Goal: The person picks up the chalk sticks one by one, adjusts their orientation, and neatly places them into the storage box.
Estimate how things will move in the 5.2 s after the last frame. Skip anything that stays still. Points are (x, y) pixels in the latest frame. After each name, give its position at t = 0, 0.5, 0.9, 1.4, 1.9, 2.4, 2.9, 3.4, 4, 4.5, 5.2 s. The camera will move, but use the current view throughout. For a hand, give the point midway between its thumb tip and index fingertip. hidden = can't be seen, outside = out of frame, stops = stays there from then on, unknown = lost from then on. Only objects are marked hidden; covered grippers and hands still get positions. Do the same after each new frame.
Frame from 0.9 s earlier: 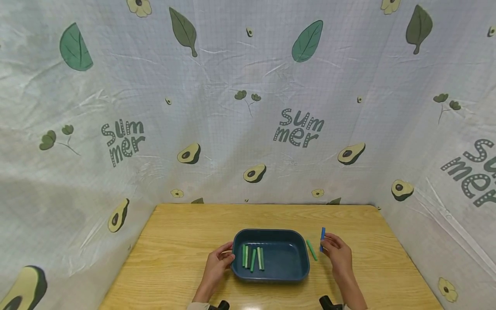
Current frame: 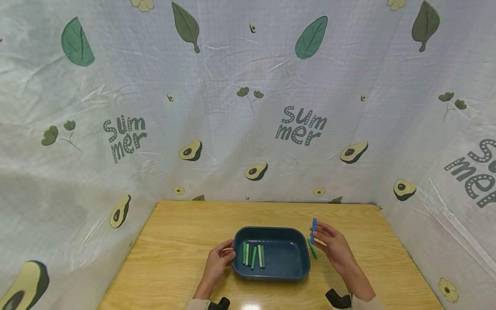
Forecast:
blue chalk stick: (313, 231) (299, 233) (288, 237) (278, 247) (274, 253) (267, 258) stops
right hand: (311, 227) (296, 229) (286, 233) (275, 243) (271, 251) (270, 247) (281, 240) (298, 238) (314, 233) (324, 237) (320, 243)

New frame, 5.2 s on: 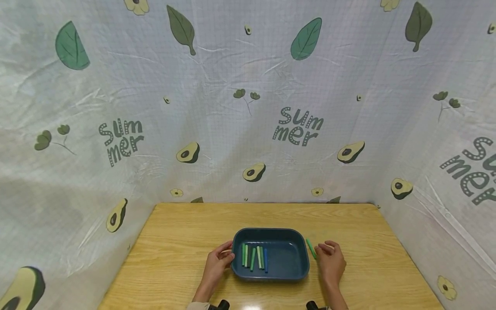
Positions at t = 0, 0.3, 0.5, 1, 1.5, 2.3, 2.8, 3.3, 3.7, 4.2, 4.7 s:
green chalk stick: (312, 249) (312, 248) (311, 248) (311, 248) (315, 249) (318, 251) (317, 245) (313, 236) (303, 235) (290, 238) (278, 244)
right hand: (318, 243) (316, 245) (314, 246) (313, 247) (316, 247) (316, 247) (314, 240) (310, 232) (301, 231) (288, 234) (277, 241)

